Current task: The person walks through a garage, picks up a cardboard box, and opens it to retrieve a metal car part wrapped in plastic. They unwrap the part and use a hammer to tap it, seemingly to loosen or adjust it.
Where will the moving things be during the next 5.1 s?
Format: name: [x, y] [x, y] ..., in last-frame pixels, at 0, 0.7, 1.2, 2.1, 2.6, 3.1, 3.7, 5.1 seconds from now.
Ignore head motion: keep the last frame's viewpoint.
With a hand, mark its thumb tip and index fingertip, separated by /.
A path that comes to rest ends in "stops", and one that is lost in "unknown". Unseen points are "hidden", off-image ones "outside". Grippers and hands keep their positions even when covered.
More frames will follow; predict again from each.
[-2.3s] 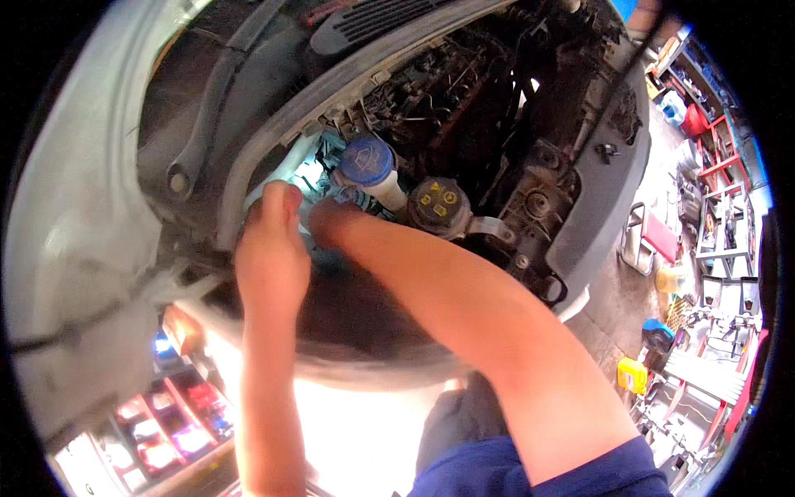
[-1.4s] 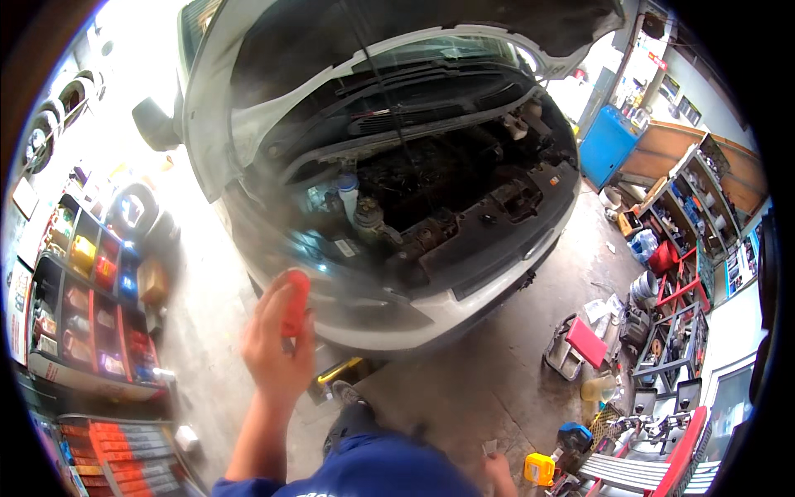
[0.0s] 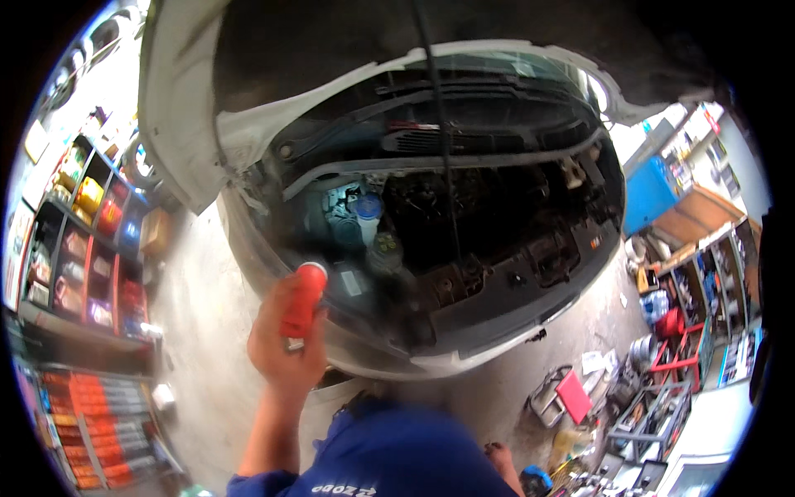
red flashlight: [302, 304] [350, 312] [472, 378] [622, 399] [642, 337] [657, 297] [664, 264] [659, 162]
left hand: [315, 308]/[286, 286] [359, 320]/[338, 292] [478, 395]/[491, 369] [640, 396]/[643, 379] [654, 327]/[652, 319] [666, 288]/[662, 288] [672, 262]/[668, 264] [665, 164]/[663, 160]
right hand: [488, 443]/[486, 443] [496, 434]/[494, 435] [505, 405]/[512, 390] [623, 409]/[619, 403] [652, 343]/[643, 341] [669, 297]/[659, 299] [671, 266]/[665, 270] [665, 219]/[664, 220]

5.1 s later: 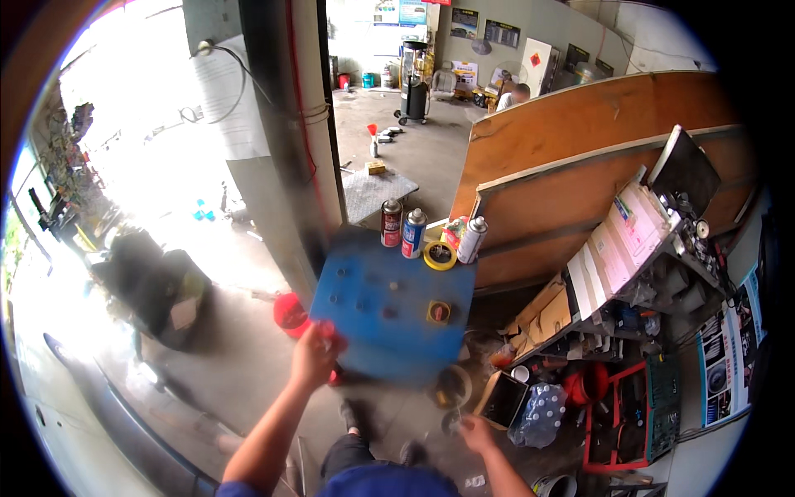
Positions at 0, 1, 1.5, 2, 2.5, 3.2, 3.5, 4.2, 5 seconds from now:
red flashlight: [329, 344] [372, 231] [372, 231] hidden hidden hidden hidden hidden hidden
left hand: [345, 343]/[336, 328] [317, 329]/[312, 316] outside [213, 388]/[216, 397] [204, 323]/[201, 332] [185, 278]/[184, 286] [206, 221]/[205, 225] [239, 160]/[238, 163] [290, 109]/[290, 111]
right hand: [460, 429]/[462, 421] [408, 281]/[404, 270] [390, 294]/[389, 283] [274, 328]/[280, 331] [257, 303]/[261, 290] [274, 234]/[283, 234] [292, 233]/[294, 238] [287, 132]/[292, 134] [328, 131]/[340, 136]

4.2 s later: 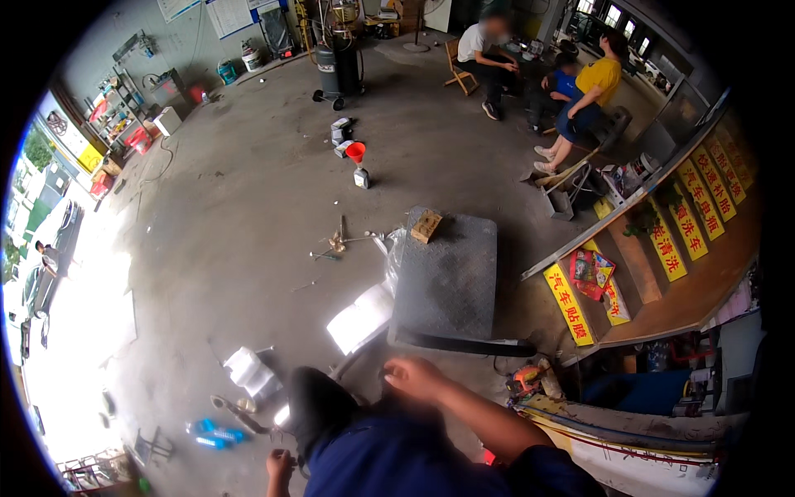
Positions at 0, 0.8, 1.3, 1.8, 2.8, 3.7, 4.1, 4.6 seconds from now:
small cardboard box: [426, 225] [426, 225] [426, 225] [428, 221] [285, 173] [217, 421] [255, 479] outside
left hand: [290, 450]/[290, 452] [206, 231]/[208, 234] [235, 273]/[234, 274] [296, 206]/[296, 209] [268, 194]/[285, 182] [204, 395]/[255, 416] [261, 463]/[286, 464] outside
right hand: [390, 379]/[390, 368] [384, 261]/[411, 256] [400, 240]/[426, 245] [413, 232]/[439, 230] [265, 189]/[304, 193] [230, 447]/[262, 438] [259, 496]/outside outside

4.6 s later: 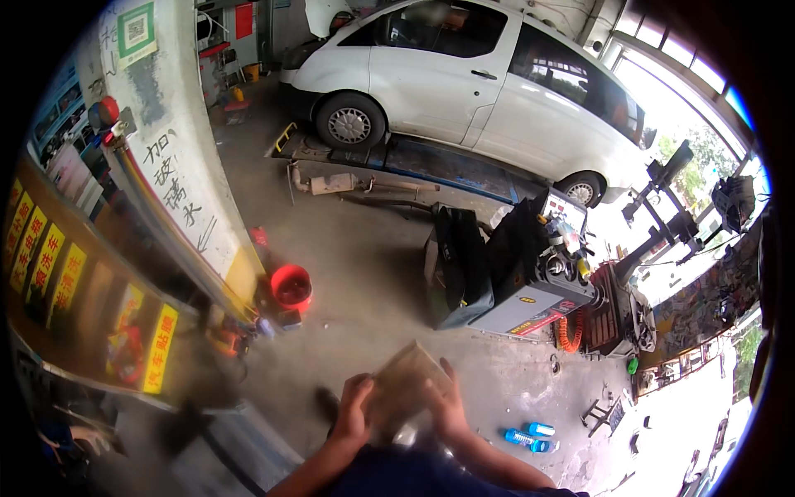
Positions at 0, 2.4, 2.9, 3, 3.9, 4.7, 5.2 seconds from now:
small cardboard box: [405, 386] [479, 188] [498, 195] [496, 193] [531, 169] [529, 175] [532, 177]
flat dark metal blade: hidden hidden [567, 274] [559, 256] hidden hidden hidden
left hand: [360, 382]/[365, 376] [467, 168]/[464, 180] [485, 184]/[481, 190] [484, 183]/[477, 189] [519, 175]/[511, 173] [516, 180]/[507, 180] [517, 180]/[509, 180]
right hand: [424, 379]/[436, 360] [560, 268]/[563, 274] [569, 274]/[573, 276] [560, 262]/[561, 261] [547, 205]/[537, 181] [553, 211]/[543, 195] [554, 206]/[544, 187]

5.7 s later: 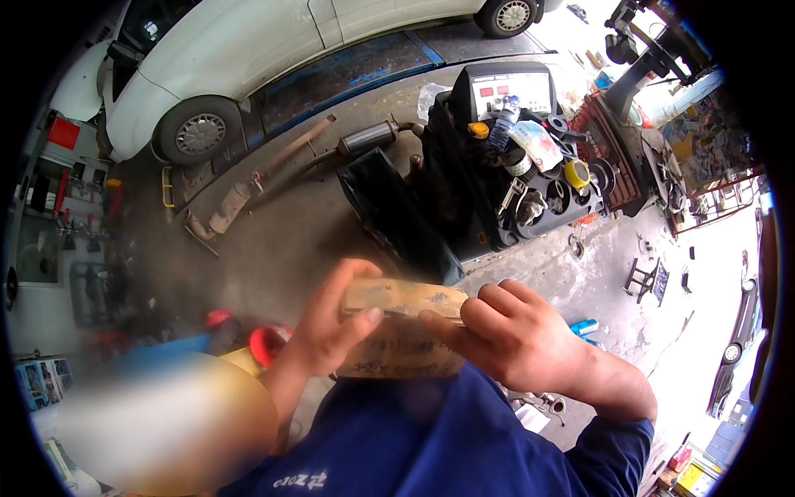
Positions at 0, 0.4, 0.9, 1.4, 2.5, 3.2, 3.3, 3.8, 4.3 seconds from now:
small cardboard box: [400, 328] [405, 325] [409, 315] [394, 307] [450, 269] [404, 270] [415, 267] [411, 293] [414, 302]
left hand: [377, 314]/[377, 272] [381, 311]/[380, 272] [380, 298]/[381, 263] [341, 282]/[359, 262] [429, 261]/[429, 229] [377, 248]/[399, 222] [379, 263]/[404, 230] [375, 246]/[406, 226] [374, 257]/[406, 235]
right hand: [470, 344]/[435, 315] [491, 345]/[458, 312] [499, 335]/[459, 300] [532, 238]/[529, 237] [471, 293]/[491, 249] [406, 279]/[471, 289] [400, 274]/[474, 289] [443, 335]/[477, 306] [396, 304]/[415, 286]

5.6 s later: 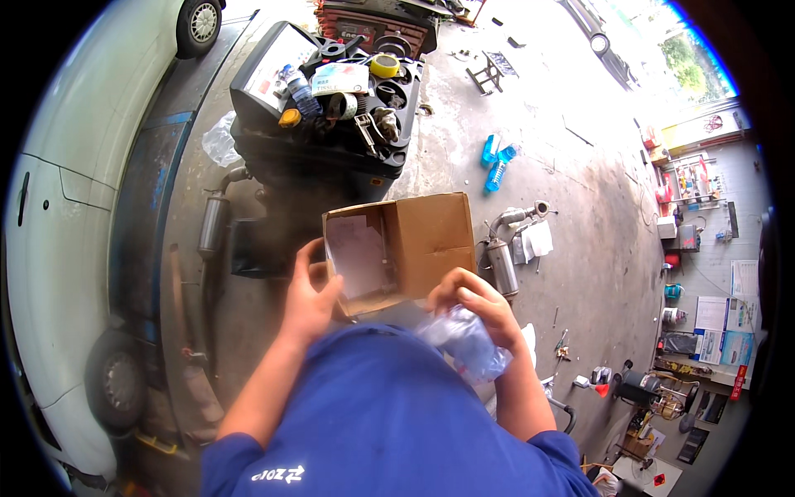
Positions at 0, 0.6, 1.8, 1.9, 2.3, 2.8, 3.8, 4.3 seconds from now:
small cardboard box: [395, 252] [420, 251] [384, 271] [368, 271] [294, 300] [273, 337] hidden hidden
car part wrapped in clear plastic: [465, 342] [429, 323] [469, 321] [464, 327] [460, 343] [457, 344] [429, 336] [455, 317]
white clip with a long thin stem: hidden hidden [436, 279] [436, 282] [431, 292] [428, 294] [422, 263] [349, 269]
left hand: [342, 278]/[325, 242] [370, 281]/[363, 239] [335, 284]/[324, 257] [323, 285]/[311, 261] [265, 325]/[248, 317] [260, 363]/[249, 366] [393, 299]/[402, 287] [368, 301]/[372, 277]
right hand: [461, 298]/[440, 288] [405, 306]/[404, 293] [450, 283]/[427, 267] [450, 286]/[428, 271] [445, 297]/[425, 281] [444, 301]/[420, 282] [424, 305]/[413, 275] [463, 267]/[439, 270]

